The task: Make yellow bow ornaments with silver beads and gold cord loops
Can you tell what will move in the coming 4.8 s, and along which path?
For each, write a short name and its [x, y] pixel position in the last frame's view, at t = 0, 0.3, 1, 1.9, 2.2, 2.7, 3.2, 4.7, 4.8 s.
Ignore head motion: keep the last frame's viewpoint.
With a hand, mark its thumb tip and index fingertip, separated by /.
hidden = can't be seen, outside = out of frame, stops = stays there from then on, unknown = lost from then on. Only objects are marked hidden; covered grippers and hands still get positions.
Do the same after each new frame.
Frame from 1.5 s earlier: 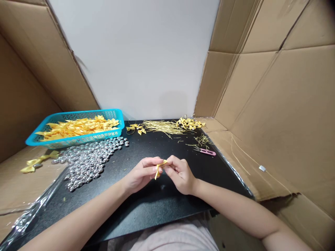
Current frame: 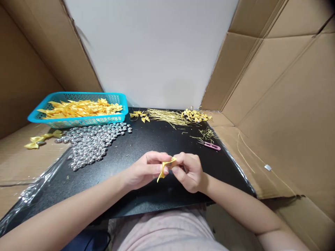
yellow ribbon bow: hidden hidden [145, 164] [151, 164] [151, 168] [151, 173] [149, 173] [138, 171] [138, 173]
gold cord with needle: hidden [172, 163] [162, 178] hidden hidden hidden hidden [160, 186] [159, 185]
left hand: [164, 170]/[167, 161] [159, 169]/[164, 160] [153, 179]/[155, 169] [156, 181]/[159, 168] [156, 184]/[160, 171] [158, 191]/[159, 177] [157, 190]/[160, 177] [150, 186]/[151, 179] [150, 186]/[150, 184]
right hand: [174, 169]/[174, 174] [176, 166]/[180, 176] [168, 178]/[172, 190] [160, 183]/[163, 192] [162, 184]/[167, 196] [165, 188]/[168, 200] [167, 189]/[167, 201] [167, 188]/[167, 198] [166, 186]/[166, 196]

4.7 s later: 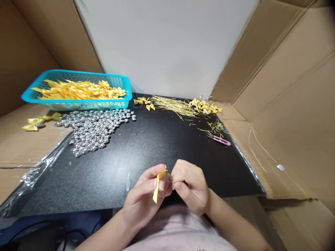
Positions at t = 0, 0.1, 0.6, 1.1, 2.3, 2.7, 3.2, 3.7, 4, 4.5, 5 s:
yellow ribbon bow: [159, 183] [158, 184] [164, 182] [167, 164] [172, 152] [172, 154] [164, 148] [168, 149] stops
gold cord with needle: [169, 182] [168, 181] [175, 175] [181, 170] [191, 128] [198, 136] [188, 144] [183, 154] [183, 158] stops
silver bead: hidden hidden hidden hidden hidden hidden hidden [134, 118] [134, 116] [172, 133] [175, 137]
left hand: [158, 182]/[160, 174] [158, 183]/[159, 180] [164, 180]/[167, 172] [167, 169]/[175, 156] [175, 153]/[177, 149] [175, 153]/[178, 151] [166, 147]/[171, 146] [139, 122]/[137, 122] [137, 119]/[136, 124] [173, 136]/[173, 138] [175, 141]/[176, 139]
right hand: [177, 186]/[176, 196] [177, 184]/[176, 194] [173, 174]/[170, 184] [169, 166]/[166, 166] [213, 94]/[210, 102] [212, 101]/[211, 108] [199, 127]/[199, 131] [189, 133]/[187, 135] [183, 139]/[182, 142] [181, 138]/[182, 145] [180, 138]/[181, 146]

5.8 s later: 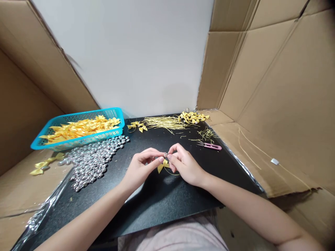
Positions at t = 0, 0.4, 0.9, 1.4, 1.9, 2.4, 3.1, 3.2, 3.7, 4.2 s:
yellow ribbon bow: [163, 165] [163, 165] [174, 152] [152, 145] [160, 145] [158, 176] [166, 163] [167, 160] [171, 148] [170, 152]
gold cord with needle: [173, 174] [173, 174] [168, 136] [150, 117] [153, 124] [145, 152] [157, 141] [158, 139] [164, 132] [168, 132]
silver bead: [165, 155] [168, 156] [157, 115] [144, 92] hidden hidden hidden hidden hidden hidden
left hand: [164, 158]/[165, 159] [167, 157]/[168, 157] [155, 107]/[152, 109] unknown
right hand: [167, 155]/[170, 157] [167, 156]/[168, 154] [155, 113]/[158, 118] [137, 95]/[144, 98] [135, 94]/[143, 99] [129, 128]/[138, 127] [143, 111]/[151, 113] [145, 109]/[152, 112] [150, 101]/[157, 105] [162, 99]/[165, 102]

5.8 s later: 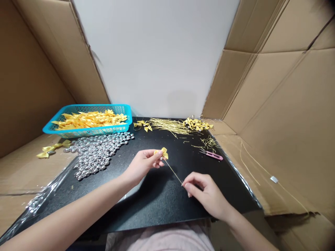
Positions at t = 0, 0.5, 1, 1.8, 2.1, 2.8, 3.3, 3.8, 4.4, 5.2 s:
yellow ribbon bow: [162, 153] [170, 167] [173, 177] [172, 177] [171, 171] [169, 172] [169, 172] [169, 172] [170, 175] [171, 180]
gold cord with needle: [173, 172] [190, 167] [191, 167] [194, 173] [182, 186] [173, 186] [173, 185] [173, 185] [172, 181] [171, 183]
silver bead: [162, 158] [169, 173] [173, 183] [171, 184] [170, 180] [168, 179] [168, 180] [168, 180] hidden hidden
left hand: [166, 152]/[167, 158] [175, 166]/[173, 170] [175, 178]/[175, 180] [174, 177]/[172, 181] [171, 173]/[169, 176] [169, 175]/[165, 177] [168, 175]/[165, 178] [168, 176]/[166, 178] [165, 186]/[168, 184] [166, 190]/[169, 189]
right hand: [185, 183]/[185, 188] [201, 151]/[197, 154] [204, 139]/[203, 142] [207, 150]/[204, 151] [187, 173]/[184, 177] [176, 179]/[173, 185] [176, 180]/[172, 185] [177, 180]/[173, 186] [177, 185]/[172, 189] [175, 189]/[171, 191]

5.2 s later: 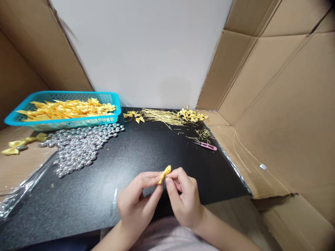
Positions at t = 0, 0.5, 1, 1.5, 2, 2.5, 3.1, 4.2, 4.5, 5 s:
yellow ribbon bow: [165, 174] [163, 168] [164, 169] [163, 173] [163, 174] [162, 174] [161, 176] [158, 165] [159, 141] [160, 141]
gold cord with needle: [165, 176] [164, 177] [165, 178] [168, 179] [168, 180] [167, 181] hidden [164, 170] [156, 152] [159, 129]
silver bead: hidden [162, 180] [162, 181] [161, 181] [161, 182] [161, 182] hidden hidden hidden [157, 147]
left hand: [159, 183]/[162, 183] [162, 172]/[158, 177] [162, 172]/[157, 176] [162, 174]/[157, 179] [163, 174]/[159, 180] [162, 175]/[159, 180] [163, 179]/[162, 184] [158, 169]/[158, 171] [153, 146]/[154, 148] [159, 143]/[161, 138]
right hand: [168, 182]/[165, 184] [169, 176]/[163, 178] [170, 174]/[171, 176] [172, 175]/[174, 176] [171, 177]/[172, 178] [172, 178]/[170, 179] [168, 186]/[162, 179] [158, 162]/[161, 163] [152, 126]/[155, 131] [156, 101]/[160, 104]

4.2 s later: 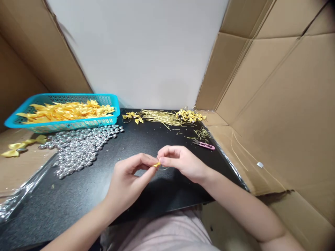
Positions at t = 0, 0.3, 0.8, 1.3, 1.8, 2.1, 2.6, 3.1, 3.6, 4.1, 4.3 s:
yellow ribbon bow: [157, 165] [158, 141] [158, 141] [159, 144] [162, 146] [163, 152] [164, 153] [161, 154] stops
gold cord with needle: [163, 169] [154, 151] [158, 129] [159, 131] [160, 133] [161, 138] [166, 136] [163, 137] stops
silver bead: hidden hidden [156, 147] [159, 149] [162, 154] [161, 157] hidden hidden hidden hidden hidden
left hand: [157, 168]/[157, 170] [152, 146]/[152, 147] [158, 143]/[159, 139] [159, 145]/[161, 139] [161, 147]/[159, 140] [164, 151]/[166, 150] [166, 155]/[167, 150] [165, 153]/[159, 150] [163, 152]/[157, 154] [162, 149]/[155, 152] [161, 150]/[156, 152]
right hand: [156, 161]/[159, 162] [151, 126]/[154, 131] [154, 102]/[158, 105] [155, 108]/[158, 108] [157, 109]/[160, 109] [155, 113]/[160, 114] [166, 110]/[171, 112] [168, 133]/[170, 131] [163, 155]/[165, 154] stops

